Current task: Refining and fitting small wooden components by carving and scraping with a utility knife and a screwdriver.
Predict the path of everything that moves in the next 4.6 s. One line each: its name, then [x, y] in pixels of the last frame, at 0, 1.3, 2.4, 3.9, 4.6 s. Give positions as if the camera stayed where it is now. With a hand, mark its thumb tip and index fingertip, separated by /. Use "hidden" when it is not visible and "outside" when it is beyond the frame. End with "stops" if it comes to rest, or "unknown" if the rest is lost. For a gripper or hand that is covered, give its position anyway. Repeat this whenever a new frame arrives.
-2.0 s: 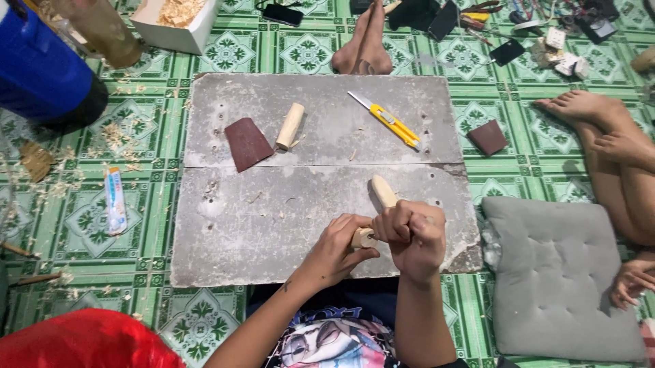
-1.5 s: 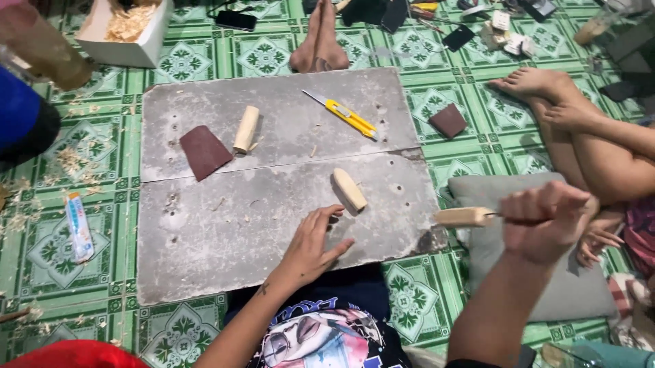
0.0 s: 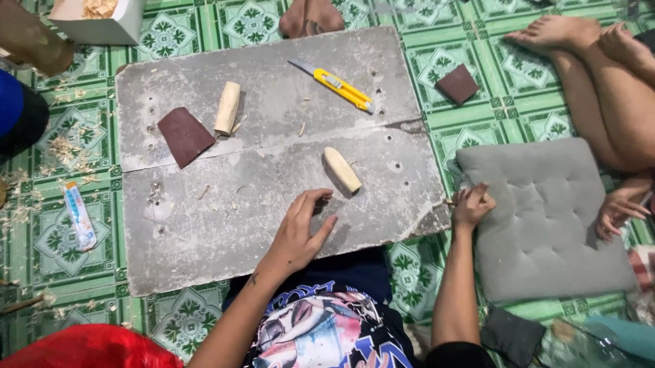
small faceted wooden block: [448, 202] [457, 201] [449, 205] [341, 184] [300, 219]
wooden-handled carving chisel: [457, 203] [467, 201] hidden [405, 178] [307, 227]
left hand: [336, 216]/[333, 194] [338, 213]/[334, 191] [330, 212]/[329, 191] [348, 218]/[341, 166] [315, 215]/[301, 221]
right hand: [490, 183]/[471, 204] [504, 181]/[488, 200] [505, 199]/[486, 203] [481, 159]/[452, 183] [380, 223]/[366, 257]

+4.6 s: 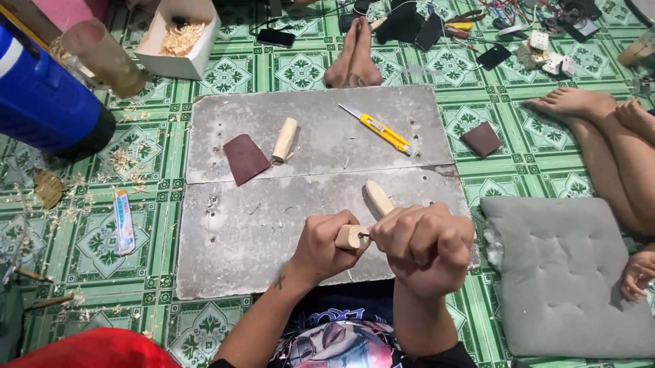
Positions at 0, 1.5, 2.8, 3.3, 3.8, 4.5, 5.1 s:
small faceted wooden block: [350, 237] [358, 232] [352, 245] [352, 247] [353, 245] [356, 244] [358, 248]
wooden-handled carving chisel: [377, 235] [387, 211] [413, 248] [383, 251] [384, 250] [377, 247] [384, 244]
right hand: [447, 232]/[426, 266] [435, 146]/[435, 183] [507, 251]/[461, 267] [483, 259]/[441, 278] [485, 262]/[441, 277] [471, 274]/[430, 282] [468, 221]/[448, 251]

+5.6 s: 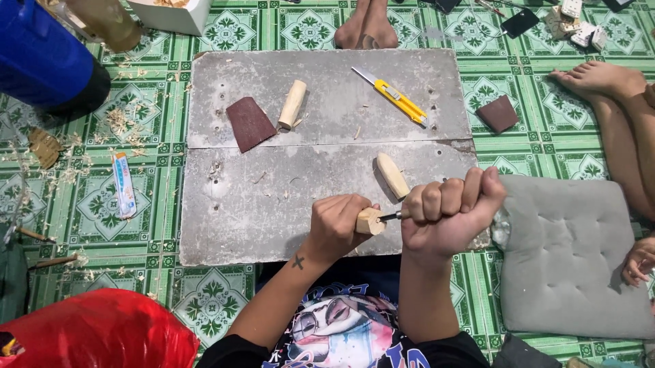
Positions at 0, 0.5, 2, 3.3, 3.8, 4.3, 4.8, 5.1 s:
small faceted wooden block: [369, 221] [366, 214] [346, 199] hidden hidden hidden hidden hidden
wooden-handled carving chisel: [405, 214] [402, 202] [370, 198] [407, 204] stops
tapered bullet-shaped wooden piece: [392, 175] [392, 175] [392, 175] [393, 176] [525, 194] [498, 212] [520, 209] [571, 241]
left hand: [379, 205]/[366, 213] [376, 202]/[364, 209] [357, 216]/[356, 194] [395, 206]/[402, 196] [396, 205]/[399, 198] [388, 210]/[398, 197] stops
right hand: [496, 177]/[474, 209] [478, 163]/[462, 193] [436, 183]/[406, 211] [384, 203]/[401, 175] [496, 215]/[509, 190] [475, 249]/[483, 222] [492, 246]/[480, 233] [494, 257]/[486, 246]

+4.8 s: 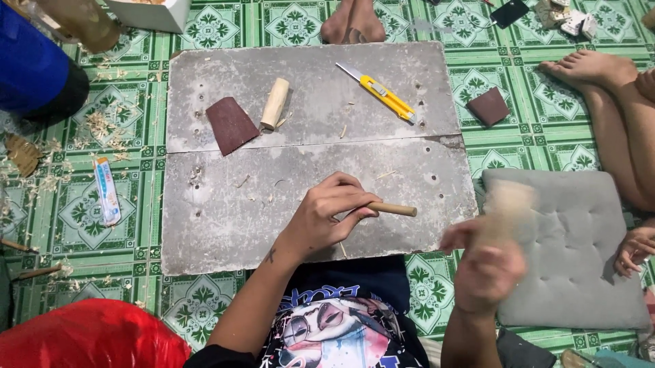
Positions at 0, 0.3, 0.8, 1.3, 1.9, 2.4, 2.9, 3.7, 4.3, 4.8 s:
tapered bullet-shaped wooden piece: [504, 213] [555, 245] [549, 246] [567, 259] [542, 262] [586, 268] [461, 209] [447, 217] [446, 217] [640, 259]
right hand: [476, 251]/[465, 236] [479, 261]/[471, 250] [468, 254]/[460, 239] [494, 256]/[498, 242] [485, 263]/[476, 248] [507, 264]/[508, 268] [465, 252]/[437, 228] [445, 239]/[427, 244] [422, 239]/[421, 227] [561, 261]/[556, 236]

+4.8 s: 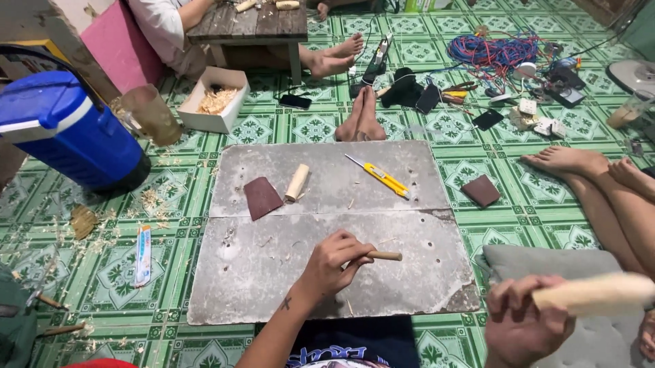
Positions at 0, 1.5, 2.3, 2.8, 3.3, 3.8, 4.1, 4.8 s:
tapered bullet-shaped wooden piece: [594, 293] [449, 271] [444, 268] [401, 255] [387, 261] [388, 263] [385, 264] [413, 251]
left hand: [370, 259]/[375, 251] [369, 261]/[375, 251] [368, 260]/[373, 251] [367, 263]/[373, 252] [366, 261]/[368, 254] [365, 265]/[368, 251] [368, 268]/[372, 247] [347, 245]/[358, 238]
right hand: [535, 301]/[527, 280] [420, 290]/[411, 296] [431, 292]/[416, 296] [397, 272]/[409, 284] [388, 275]/[406, 287] [386, 276]/[404, 286] [386, 277]/[405, 286] [414, 266]/[408, 271]

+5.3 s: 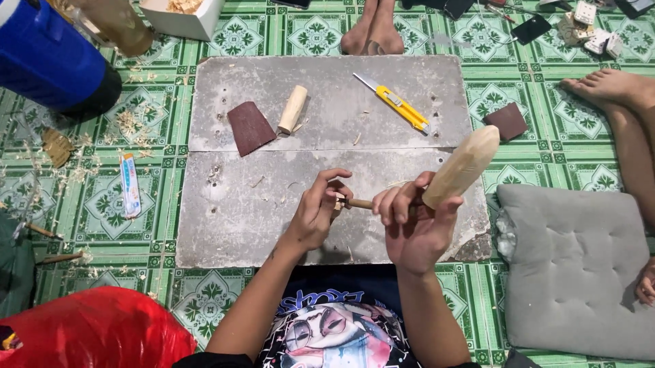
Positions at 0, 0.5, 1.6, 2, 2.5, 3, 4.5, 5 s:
wooden-handled carving chisel: [366, 204] [360, 199] [372, 204] [361, 200] [380, 207] [381, 208] [378, 204] [377, 199]
tapered bullet-shaped wooden piece: [461, 167] [440, 146] [427, 148] [423, 147] [464, 192] [536, 251] [452, 214] [439, 209]
left hand: [332, 191]/[348, 175] [342, 214]/[342, 176] [375, 139]/[391, 169] [372, 213]/[376, 191] [367, 212]/[367, 201] [366, 215]/[367, 201] [367, 213]/[368, 202] [365, 209]/[367, 200]
right hand: [467, 200]/[420, 185] [441, 183]/[401, 165] [429, 178]/[390, 171] [427, 179]/[389, 168] [459, 225]/[434, 193] [482, 262]/[466, 253] [449, 257]/[441, 248] [463, 247]/[452, 250]

